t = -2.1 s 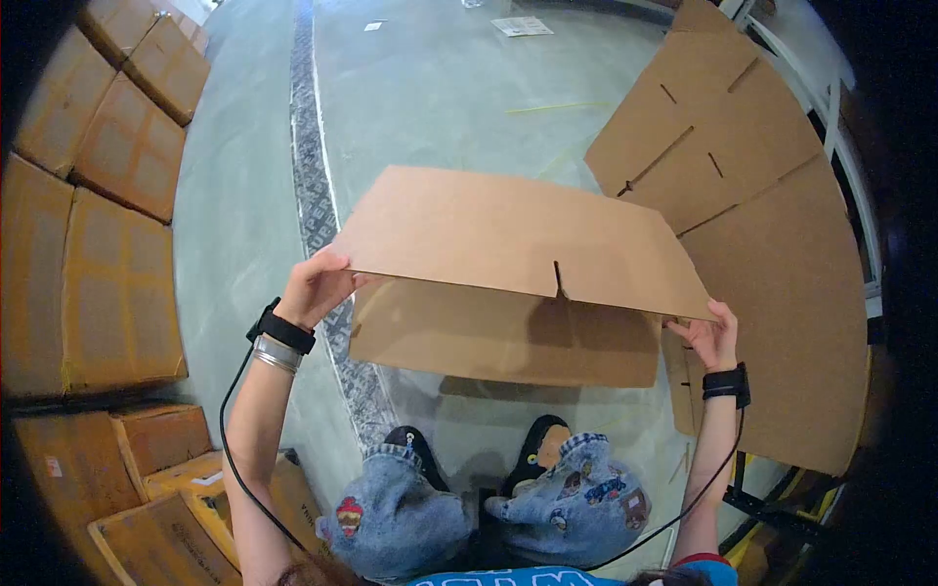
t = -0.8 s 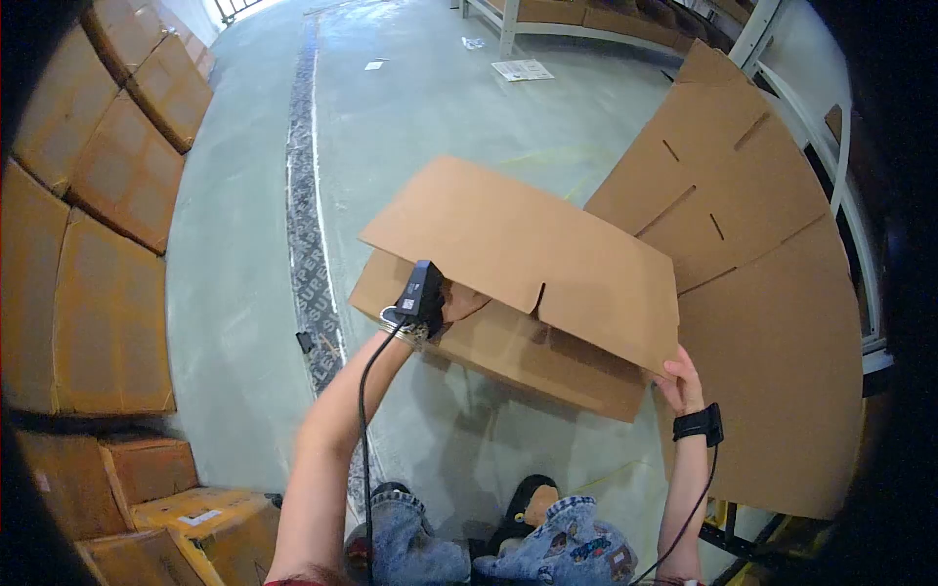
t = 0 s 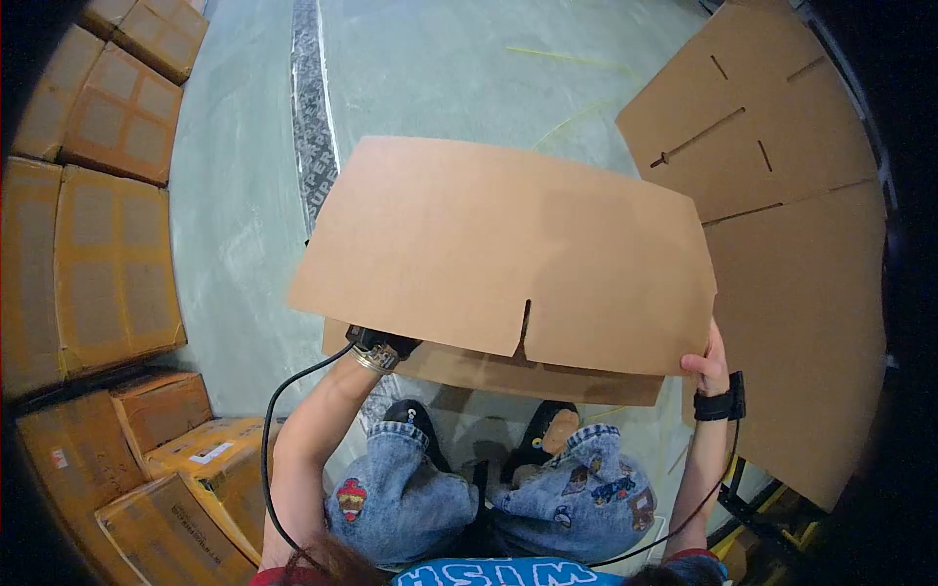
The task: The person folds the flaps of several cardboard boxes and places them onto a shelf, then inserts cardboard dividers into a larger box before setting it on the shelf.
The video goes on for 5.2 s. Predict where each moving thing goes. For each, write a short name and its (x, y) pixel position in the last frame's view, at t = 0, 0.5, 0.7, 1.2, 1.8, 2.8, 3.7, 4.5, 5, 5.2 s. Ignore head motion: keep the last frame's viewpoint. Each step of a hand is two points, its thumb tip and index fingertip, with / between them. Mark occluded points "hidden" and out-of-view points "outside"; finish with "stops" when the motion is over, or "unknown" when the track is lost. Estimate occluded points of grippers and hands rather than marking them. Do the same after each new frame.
large cardboard box with cross dividers: (506, 271) (506, 270) (494, 268) (491, 265) (500, 263) (490, 277) (495, 275) (504, 271) (491, 288) (495, 278)
right hand: (683, 359)/(689, 299) (671, 290)/(687, 280) (664, 279)/(677, 260) (665, 269)/(675, 257) (672, 272)/(687, 280) (695, 248)/(705, 207) (672, 276)/(681, 260) (682, 334)/(663, 320) (640, 348)/(638, 347) (659, 338)/(660, 342)

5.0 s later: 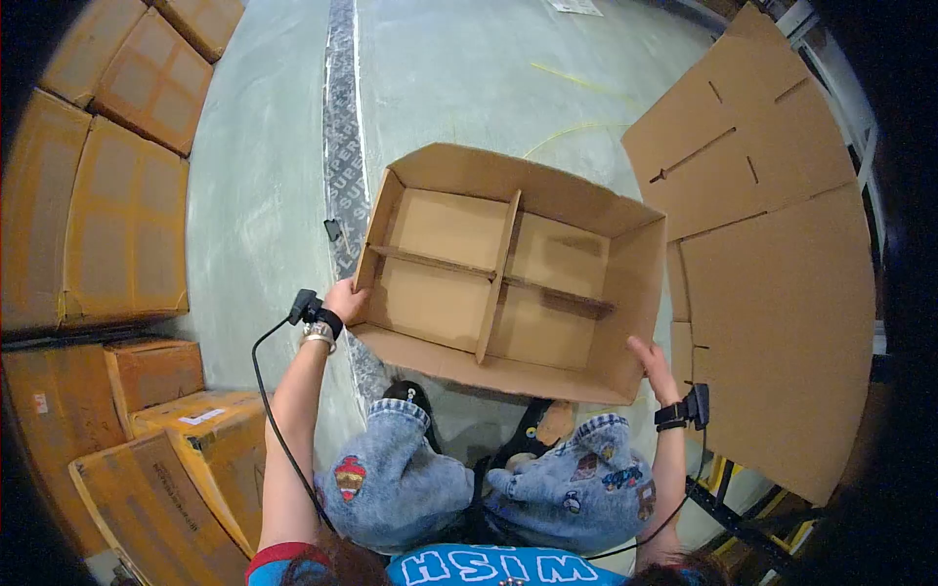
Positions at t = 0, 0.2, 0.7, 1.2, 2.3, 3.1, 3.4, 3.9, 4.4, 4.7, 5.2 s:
right hand: (638, 340)/(635, 342) (656, 330)/(656, 336) unknown

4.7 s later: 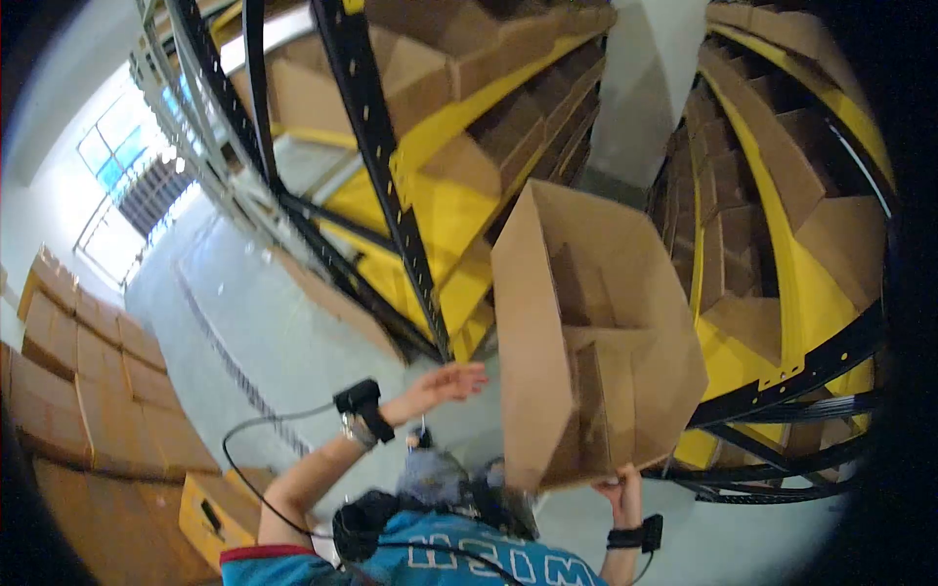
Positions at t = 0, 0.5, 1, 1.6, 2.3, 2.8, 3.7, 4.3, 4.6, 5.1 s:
large cardboard box with cross dividers: (594, 337) (580, 395) (514, 430) (250, 388) (146, 287) (157, 246) (181, 163) (195, 113) (199, 103) (218, 97)
left hand: (468, 395)/(483, 373) (446, 467)/(446, 463) (319, 473)/(316, 472) (212, 467)/(210, 450) (147, 345)/(147, 342) (140, 290)/(144, 288) (161, 198)/(166, 195) (184, 133)/(191, 129) (194, 113)/(199, 111) (219, 94)/(227, 92)
right hand: (622, 468)/(617, 453) (610, 479)/(613, 477) (570, 473)/(570, 478) (284, 412)/(287, 418) (167, 300)/(178, 297) (176, 225)/(187, 228) (166, 174)/(176, 162) (165, 151)/(172, 144) (171, 137)/(176, 130) (187, 126)/(189, 115)

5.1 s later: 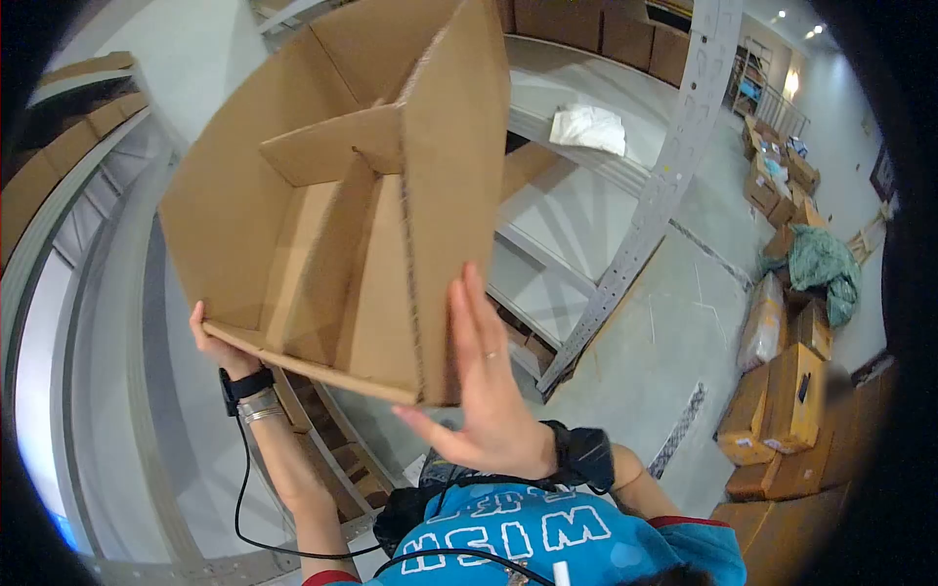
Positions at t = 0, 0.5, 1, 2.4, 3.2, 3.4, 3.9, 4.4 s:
large cardboard box with cross dividers: (352, 198) (392, 105) (462, 59) (506, 61) (519, 54) stops
pair of narrow cardboard bins: (523, 167) (523, 167) (523, 167) (523, 167) (523, 167) (448, 141) (453, 145) (433, 147)
left hand: (196, 302)/(212, 278) (244, 119)/(242, 106) (442, 62)/(433, 44) (470, 72)/(471, 33) (445, 166)/(455, 145) (450, 155)/(454, 129) (448, 150)/(452, 138) (428, 176)/(425, 157)
right hand: (405, 409)/(462, 282) (384, 178)/(448, 111) (457, 187)/(457, 175) (481, 267)/(477, 268) (482, 269)/(478, 274) (481, 269)/(478, 274) (477, 280)/(474, 285) (475, 282)/(472, 282)

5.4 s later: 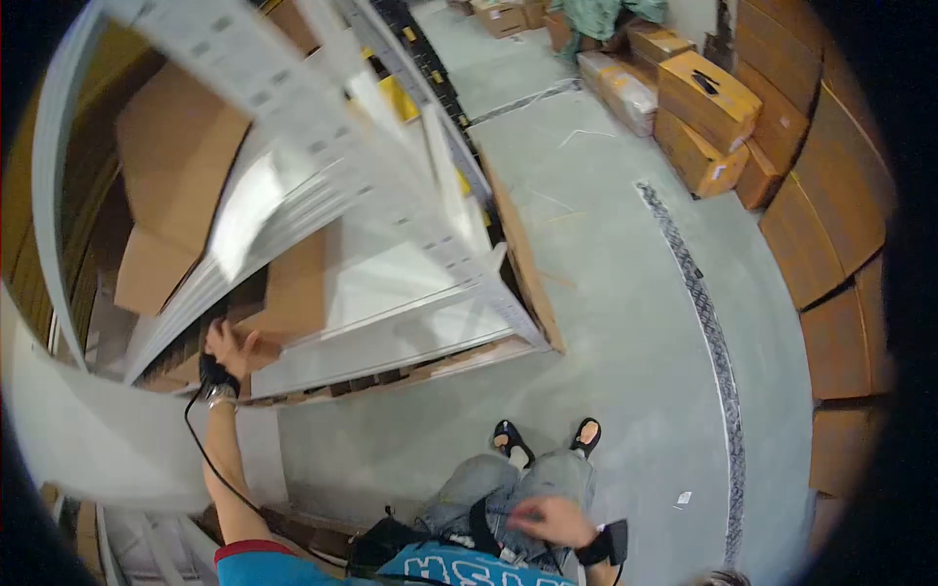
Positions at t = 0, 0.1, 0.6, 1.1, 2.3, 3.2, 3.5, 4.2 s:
pair of narrow cardboard bins: (276, 300) (279, 291) (267, 295) (280, 320) outside (710, 144) (647, 82) outside
left hand: (253, 336)/(224, 321) (252, 332)/(221, 317) (251, 352)/(219, 335) (256, 348)/(248, 342) outside (716, 124)/(717, 124) (633, 52)/(632, 49) outside
right hand: (515, 519)/(520, 513) (525, 537)/(528, 526) (575, 508)/(572, 499) (584, 480)/(578, 471) (553, 418)/(542, 406) (728, 132)/(716, 132) (677, 79)/(673, 83) outside

